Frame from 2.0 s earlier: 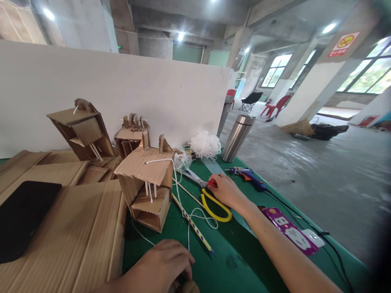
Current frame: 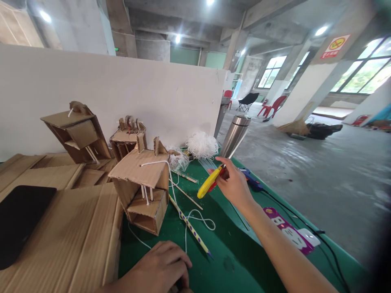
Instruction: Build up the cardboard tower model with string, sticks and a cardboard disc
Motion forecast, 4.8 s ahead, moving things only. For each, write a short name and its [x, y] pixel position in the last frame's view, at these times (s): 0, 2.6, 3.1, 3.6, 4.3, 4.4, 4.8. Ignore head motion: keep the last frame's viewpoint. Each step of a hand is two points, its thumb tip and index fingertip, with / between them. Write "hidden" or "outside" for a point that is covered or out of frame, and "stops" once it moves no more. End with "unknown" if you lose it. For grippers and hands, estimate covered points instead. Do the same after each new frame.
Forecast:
scissors with yellow and red handles: [220, 171] [233, 203] [231, 203] [230, 206] [228, 212] [233, 208] [243, 209]
right hand: [212, 170]/[214, 160] [237, 163]/[222, 204] [237, 165]/[219, 204] unknown

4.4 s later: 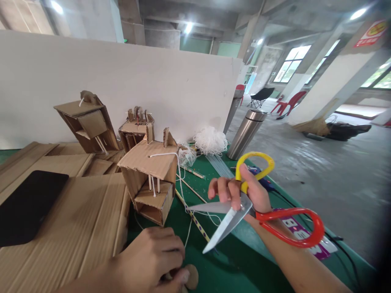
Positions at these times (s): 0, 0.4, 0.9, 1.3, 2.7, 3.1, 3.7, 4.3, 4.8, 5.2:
scissors with yellow and red handles: [244, 205] [258, 206] [208, 258] [202, 260] [287, 172] [275, 226] [241, 260] [235, 260] stops
left hand: [184, 268]/[174, 280] [187, 261]/[173, 283] [178, 268]/[177, 274] [183, 274]/[173, 278] outside/[182, 264] [182, 280]/[182, 261] [190, 286]/[192, 270] [190, 281]/[192, 271] stops
right hand: [248, 164]/[239, 210] [266, 191]/[246, 220] [188, 251]/[182, 255] [182, 259]/[185, 261] [283, 151]/[283, 148] [318, 184]/[253, 196] [246, 223]/[222, 241] [240, 219]/[217, 238] [237, 219]/[216, 240] [238, 222]/[215, 241]

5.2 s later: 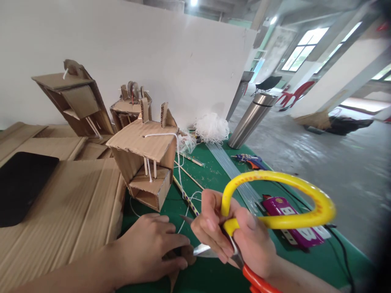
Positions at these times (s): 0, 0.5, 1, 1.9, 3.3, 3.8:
left hand: [184, 263]/[186, 254] [185, 261]/[188, 256] [184, 261]/[189, 259] [188, 264]/[193, 259] [182, 263]/[188, 257] [183, 261]/[186, 254]
right hand: [245, 211]/[215, 229] [241, 222]/[211, 236] [244, 221]/[212, 236] [228, 218]/[206, 234] [222, 222]/[202, 236] [219, 221]/[204, 237]

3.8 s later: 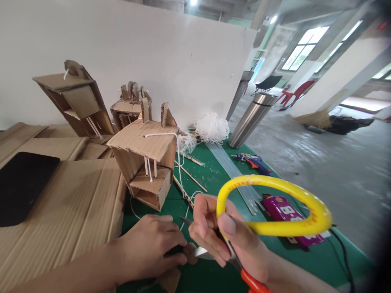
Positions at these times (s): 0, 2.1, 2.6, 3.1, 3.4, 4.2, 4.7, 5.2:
right hand: [219, 219]/[204, 235] [229, 220]/[208, 234] [227, 221]/[206, 234] [226, 224]/[204, 237] [222, 229]/[199, 237] [216, 222]/[199, 233] [217, 216]/[202, 230] [217, 216]/[203, 231]

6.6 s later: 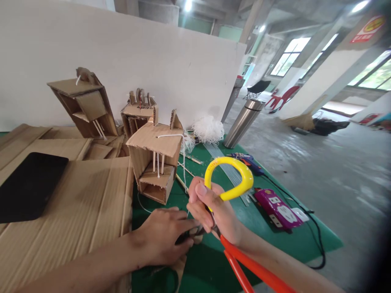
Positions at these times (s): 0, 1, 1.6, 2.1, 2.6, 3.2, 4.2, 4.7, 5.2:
left hand: [192, 241]/[197, 235] [191, 241]/[196, 234] [192, 245]/[194, 227] [190, 241]/[195, 230] [190, 242]/[193, 232] [181, 234]/[189, 232] [180, 237]/[188, 235] [180, 238]/[186, 237] [179, 236]/[187, 234]

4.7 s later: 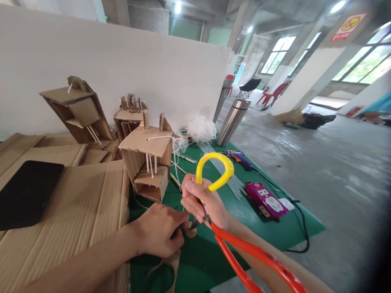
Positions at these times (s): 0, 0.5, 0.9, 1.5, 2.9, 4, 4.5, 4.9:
left hand: [175, 234]/[181, 232] [174, 232]/[182, 229] [174, 231]/[181, 230] [174, 233]/[178, 236] [174, 231]/[182, 230] [175, 231]/[180, 232] [182, 235]/[186, 232] [184, 236]/[183, 232]

